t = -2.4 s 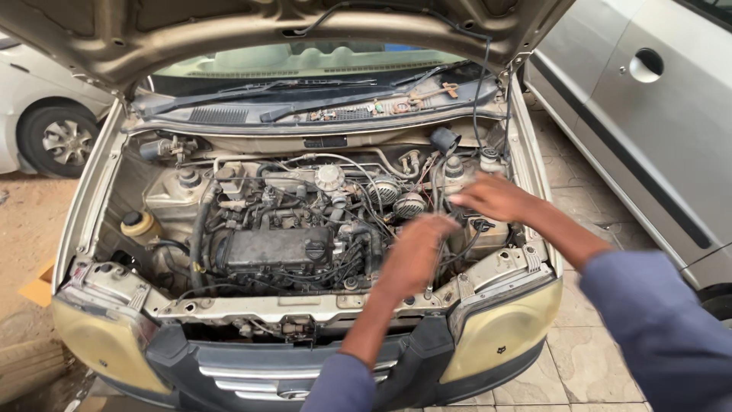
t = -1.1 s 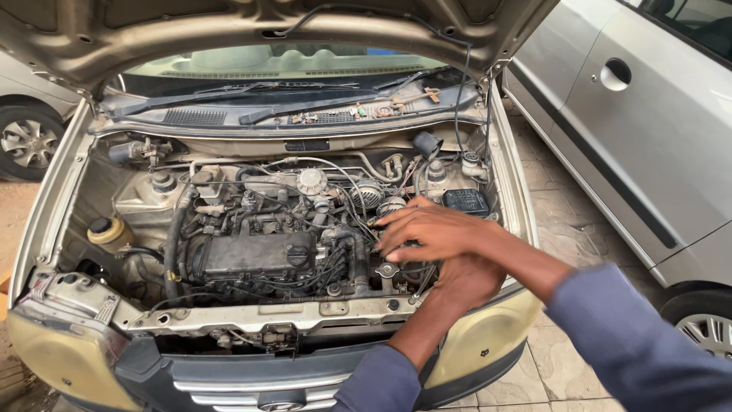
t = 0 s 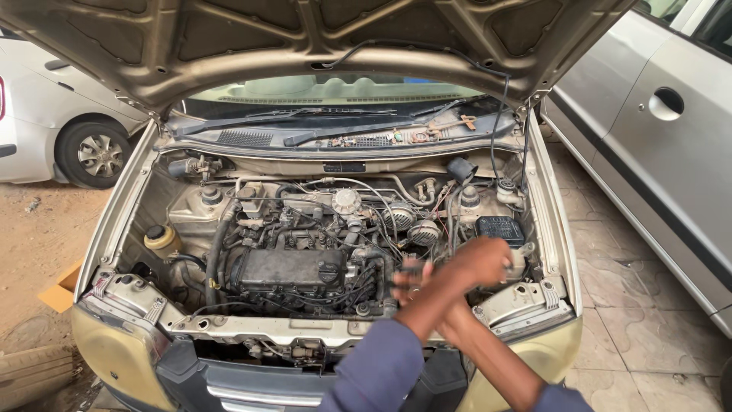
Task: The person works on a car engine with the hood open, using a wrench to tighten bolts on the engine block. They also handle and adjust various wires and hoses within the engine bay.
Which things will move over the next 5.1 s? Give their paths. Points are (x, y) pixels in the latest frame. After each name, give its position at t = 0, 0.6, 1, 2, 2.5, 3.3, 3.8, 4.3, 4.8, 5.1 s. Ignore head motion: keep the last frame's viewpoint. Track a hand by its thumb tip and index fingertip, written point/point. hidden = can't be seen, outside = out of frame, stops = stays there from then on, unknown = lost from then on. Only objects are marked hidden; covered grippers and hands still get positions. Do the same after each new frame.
T-handle socket wrench with black grip: (440, 263) (449, 263) (455, 263) (459, 272) (463, 274) (469, 278) (450, 261) (458, 259) (465, 257) (466, 283)
left hand: (504, 273)/(507, 261) (531, 279)/(521, 263) (509, 306)/(508, 300) (545, 293)/(516, 298) (516, 286)/(503, 281) (456, 240)/(457, 208) (532, 291)/(489, 291) (512, 289)/(513, 273) (441, 258)/(451, 232) (459, 236)/(451, 249)
right hand: (427, 272)/(415, 270) (445, 292)/(453, 292) (455, 251)/(463, 250) (414, 268)/(401, 279) (413, 305)/(410, 301) (497, 313)/(492, 338) (407, 256)/(386, 265) (407, 273)/(403, 270) (494, 255)/(491, 251) (474, 326)/(464, 319)

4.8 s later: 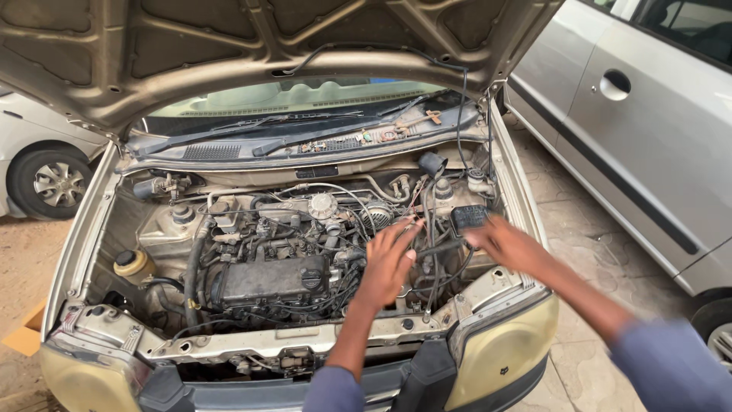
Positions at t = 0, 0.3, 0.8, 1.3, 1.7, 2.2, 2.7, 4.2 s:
T-handle socket wrench with black grip: (440, 247) (443, 273) (419, 250) (430, 248) (438, 247) (428, 265) (428, 244) (432, 280)
left hand: (415, 251)/(423, 224) (432, 228)/(427, 242) (498, 269)/(473, 277) (495, 279)/(487, 271) (441, 283)/(452, 273) (444, 233)/(443, 229) (508, 280)/(489, 281) (472, 222)/(460, 208)
right hand: (467, 242)/(465, 239) (454, 313)/(445, 307) (385, 264)/(368, 280) (387, 280)/(390, 275) (452, 230)/(452, 228) (408, 298)/(402, 317) (394, 290)/(392, 298) (433, 318)/(423, 315)

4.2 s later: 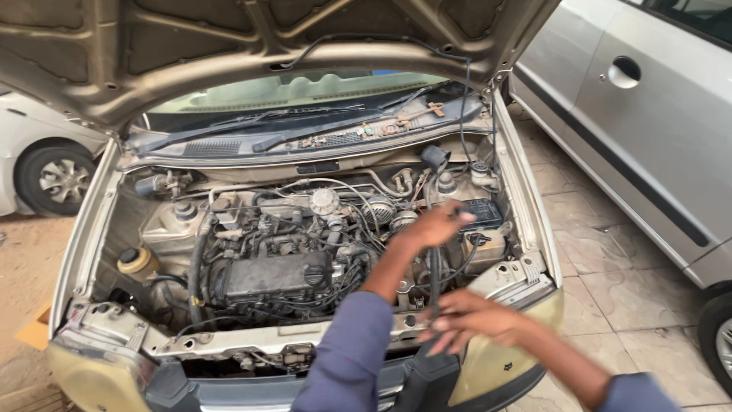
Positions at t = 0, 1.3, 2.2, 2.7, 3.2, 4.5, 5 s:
T-handle socket wrench with black grip: (435, 277) (432, 255) (439, 273) (410, 257) hidden (439, 254) (427, 250)
left hand: (475, 217)/(463, 203) (494, 283)/(494, 278) (452, 227)/(441, 241) (491, 258)/(480, 261) (489, 278)/(503, 263) (409, 226)/(410, 231) (497, 268)/(484, 271)
right hand: (435, 317)/(425, 313) (395, 247)/(393, 242) (438, 304)/(437, 307) (416, 347)/(400, 350) (399, 262)/(395, 257) (453, 277)/(467, 286) (409, 254)/(395, 254)

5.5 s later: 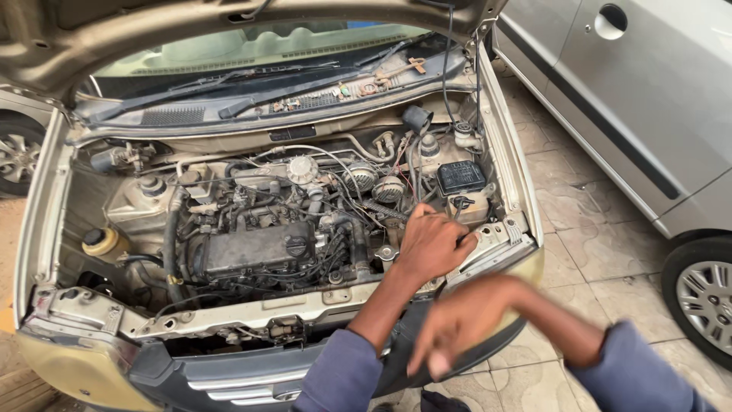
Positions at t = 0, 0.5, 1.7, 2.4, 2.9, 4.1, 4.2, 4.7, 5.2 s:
T-handle socket wrench with black grip: (396, 214) (412, 206) (402, 225) (428, 214) (443, 242) hidden hidden (434, 216) (418, 195)
left hand: (475, 237)/(461, 246) (441, 259)/(450, 260) (489, 267)/(467, 261) (463, 270)/(443, 276) (429, 192)/(418, 221) (502, 257)/(500, 238) (501, 261)/(494, 246) (403, 217)/(417, 201) (457, 229)/(452, 214)
right hand: (447, 365)/(429, 363) (398, 195)/(410, 189) (390, 317)/(389, 313) (396, 208)/(411, 204) (471, 267)/(464, 275) (390, 273)/(386, 267) (374, 250)/(370, 239) (464, 209)/(476, 215) (393, 270)/(383, 275)

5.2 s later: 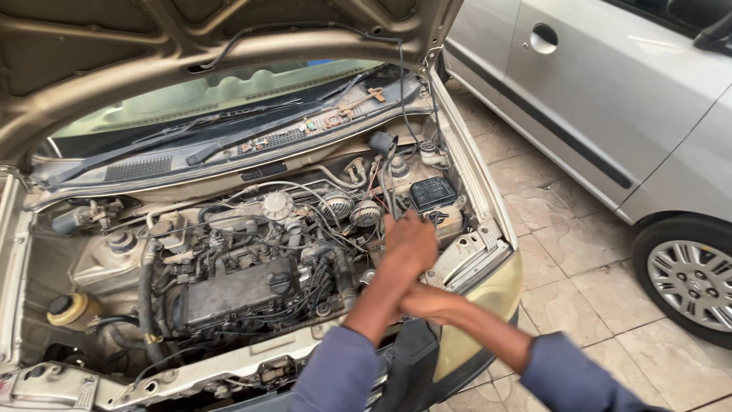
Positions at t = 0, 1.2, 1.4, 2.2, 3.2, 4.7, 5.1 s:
T-handle socket wrench with black grip: (391, 217) (402, 233) (402, 242) (380, 264) (403, 271) outside outside
left hand: (432, 245)/(426, 232) (431, 276)/(421, 284) (375, 250)/(377, 259) (393, 223)/(385, 219) (463, 294)/(461, 253) outside outside
right hand: (376, 294)/(367, 301) (392, 211)/(401, 209) (443, 239)/(446, 249) (367, 297)/(353, 307) (384, 249)/(364, 257) outside (262, 401)/(253, 392)

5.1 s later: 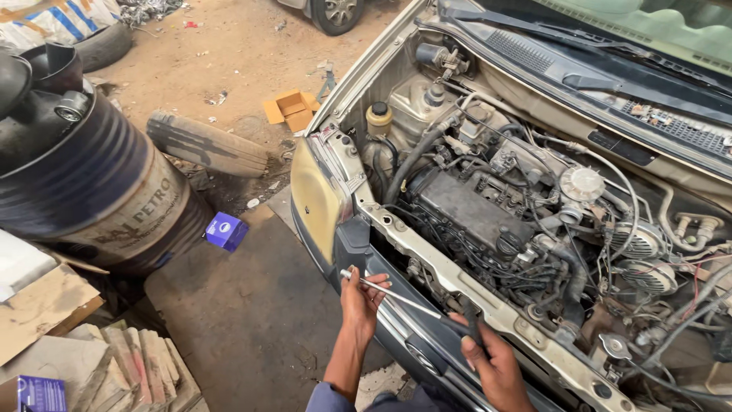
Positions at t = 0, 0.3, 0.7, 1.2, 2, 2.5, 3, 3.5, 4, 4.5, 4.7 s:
T-handle socket wrench with black grip: (414, 306) (444, 297) (476, 301) (466, 243) (440, 189) (436, 191) (438, 188) (445, 188) (426, 186) (434, 176) (444, 199)
left hand: (354, 269)/(360, 272) (383, 260)/(373, 255) (411, 266)/(403, 257) (411, 217)/(415, 207) (382, 182)/(390, 185) (379, 185)/(386, 188) (391, 190)/(397, 194) (427, 214)/(432, 194) (421, 168)/(418, 172) (463, 184)/(467, 183) (463, 222)/(458, 216)
right hand: (462, 336)/(453, 316) (500, 334)/(489, 316) (533, 332)/(522, 319) (502, 263)/(498, 261) (438, 191)/(447, 198) (434, 193)/(441, 199) (432, 190)/(437, 201) (431, 181)/(461, 181) (432, 194)/(440, 204) (448, 156)/(444, 151) (422, 170)/(418, 164)

